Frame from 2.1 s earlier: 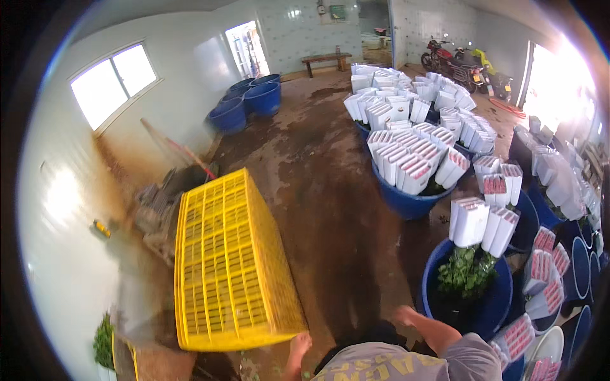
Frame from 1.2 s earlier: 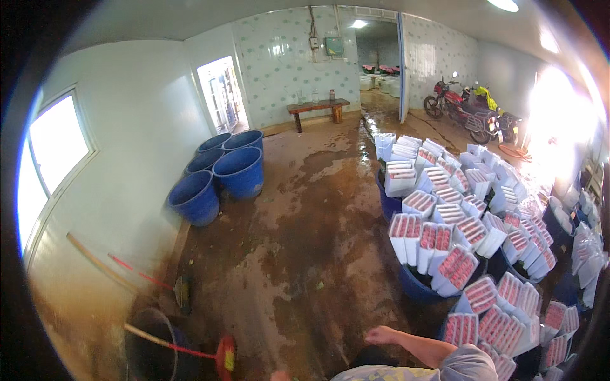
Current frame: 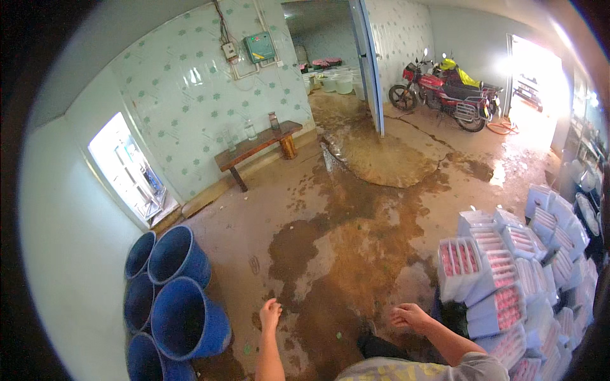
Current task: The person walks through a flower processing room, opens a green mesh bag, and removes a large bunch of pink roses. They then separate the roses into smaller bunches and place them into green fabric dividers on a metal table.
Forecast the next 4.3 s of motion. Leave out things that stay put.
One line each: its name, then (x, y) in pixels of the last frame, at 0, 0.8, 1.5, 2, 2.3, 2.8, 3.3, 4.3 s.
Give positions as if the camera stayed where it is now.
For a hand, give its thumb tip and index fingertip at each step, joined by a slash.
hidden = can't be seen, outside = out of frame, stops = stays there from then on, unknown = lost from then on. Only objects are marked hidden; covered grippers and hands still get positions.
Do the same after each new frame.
insulated door with blue edge: (367, 65) (367, 65) (367, 65) (368, 59) (370, 56) (335, 48) (322, 51) (315, 59)
left hand: (276, 308)/(276, 304) (311, 184)/(310, 185) (330, 163)/(329, 166) (340, 106)/(340, 109) (345, 96)/(344, 98) (341, 81)/(333, 77) (317, 81)/(315, 83) (303, 81)/(301, 82)
right hand: (393, 308)/(389, 312) (435, 228)/(435, 230) (371, 109)/(372, 112) (389, 73)/(388, 75) (380, 86)/(380, 88) (346, 59)/(346, 59) (324, 63)/(327, 63) (310, 64)/(313, 64)

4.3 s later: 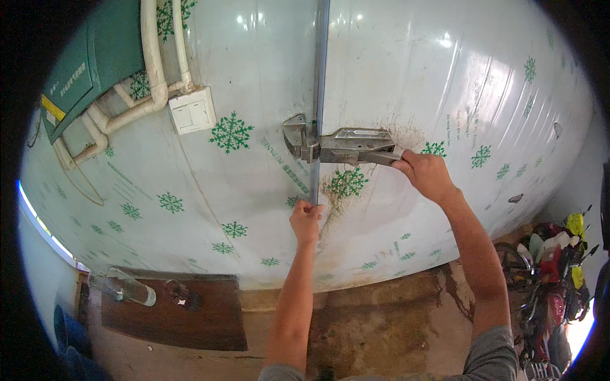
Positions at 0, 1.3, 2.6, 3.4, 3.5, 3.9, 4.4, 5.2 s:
left hand: (321, 206)/(312, 211) outside unknown
right hand: (394, 163)/(409, 165) outside unknown

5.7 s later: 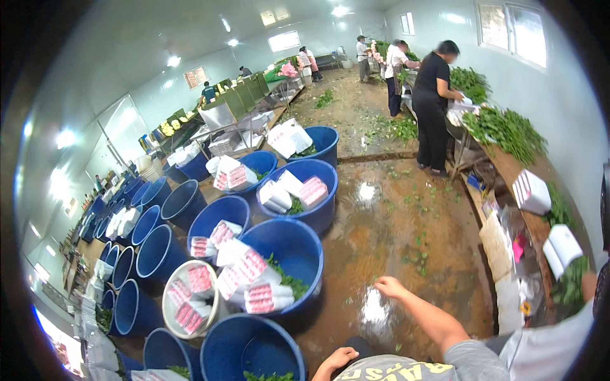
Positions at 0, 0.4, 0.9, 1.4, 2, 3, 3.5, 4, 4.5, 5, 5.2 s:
left hand: (357, 354)/(356, 359) (368, 246)/(366, 250) (352, 162)/(353, 164) (344, 114)/(344, 117) (322, 125)/(323, 126) (295, 93)/(296, 93) (284, 77)/(284, 78) (276, 76)/(275, 77) stops
right hand: (375, 285)/(376, 284) (427, 230)/(428, 236) (397, 154)/(400, 157) (394, 136)/(396, 139) (329, 98)/(330, 99) (301, 83)/(302, 84) (302, 72)/(303, 73) (275, 68)/(274, 68) (276, 73)/(276, 73) stops

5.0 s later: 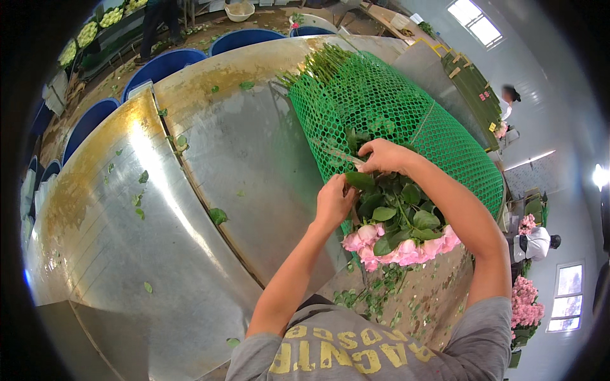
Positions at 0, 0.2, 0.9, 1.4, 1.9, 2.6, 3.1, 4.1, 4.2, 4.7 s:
green mesh wrap with canvas edge: (391, 114) (391, 114) (391, 114) (391, 114) (391, 114) (421, 119) (422, 76) (486, 130) (488, 124) (463, 108)
beige tie strap: (348, 158) (353, 157) (354, 163) (377, 144) (354, 98) (353, 161) (424, 96) (546, 145) (543, 147) (459, 120)
left hand: (353, 189)/(350, 182) (361, 183)/(357, 173) (359, 169)/(362, 167) (336, 175)/(337, 170) (364, 183)/(358, 166) (326, 187)/(324, 181) (275, 202)/(277, 199) (466, 86)/(449, 87) (475, 74)/(455, 70) (499, 55)/(489, 47)
right hand: (360, 170)/(361, 159) (366, 169)/(365, 164) (356, 167)/(362, 165) (387, 68)/(386, 57) outside (391, 134)/(388, 130) (508, 60)/(500, 59) (569, 149)/(557, 144) (556, 152)/(547, 147) (470, 165)/(467, 167)

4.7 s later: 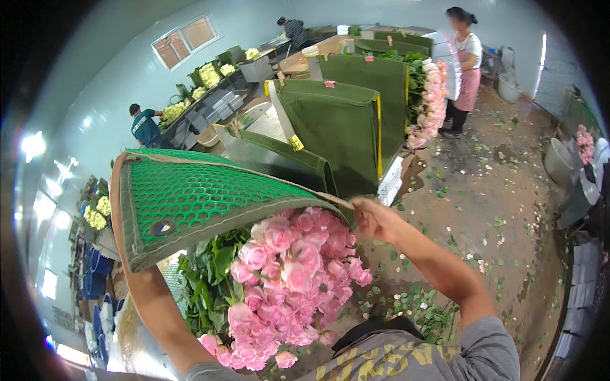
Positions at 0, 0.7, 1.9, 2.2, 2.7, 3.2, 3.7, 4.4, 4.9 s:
green mesh wrap with canvas edge: (210, 195) (226, 142) (234, 106) (218, 129) (228, 123) stops
beige tie strap: (267, 178) (239, 140) (245, 111) (225, 128) hidden hidden hidden hidden hidden
left hand: (127, 161)/(134, 155) (185, 69)/(182, 65) (225, 50)/(220, 53) (202, 55)/(193, 62) (148, 75)/(134, 81) (386, 330)/(388, 322) outside outside outside
right hand: (356, 202)/(354, 208) (250, 128)/(249, 126) (218, 154)/(215, 155) (223, 150)/(219, 150) (335, 140)/(331, 139) outside outside outside outside

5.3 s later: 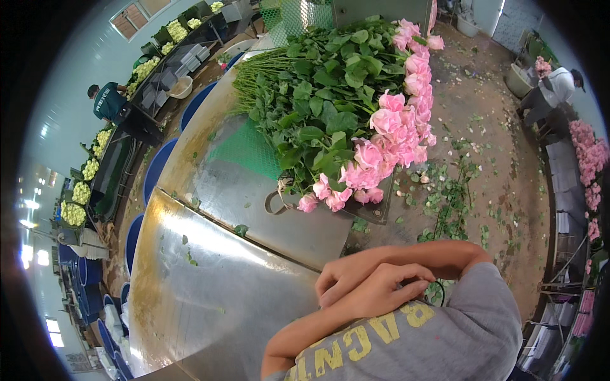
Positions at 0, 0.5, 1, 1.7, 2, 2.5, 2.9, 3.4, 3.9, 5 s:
bunch of pink roses: (338, 114) (333, 113) (329, 142) (330, 135) (336, 133) (302, 174) (300, 196) (298, 219) (282, 230) (250, 308)
left hand: (420, 284)/(428, 279) (273, 142)/(277, 146) (271, 139)/(299, 137) (283, 141)/(298, 143) (286, 137)/(300, 137) (287, 195)/(290, 185) (287, 216)/(287, 212) (249, 253)/(262, 238) (237, 255)/(251, 236) (218, 334)/(220, 328)
right hand: (325, 303)/(327, 302) (307, 96)/(328, 80) (301, 147)/(310, 125) (323, 93)/(339, 75) (308, 112)/(321, 95) (283, 177)/(275, 159) (276, 209)/(270, 194) (236, 214)/(232, 192) (266, 243)/(261, 224) (234, 323)/(233, 313)

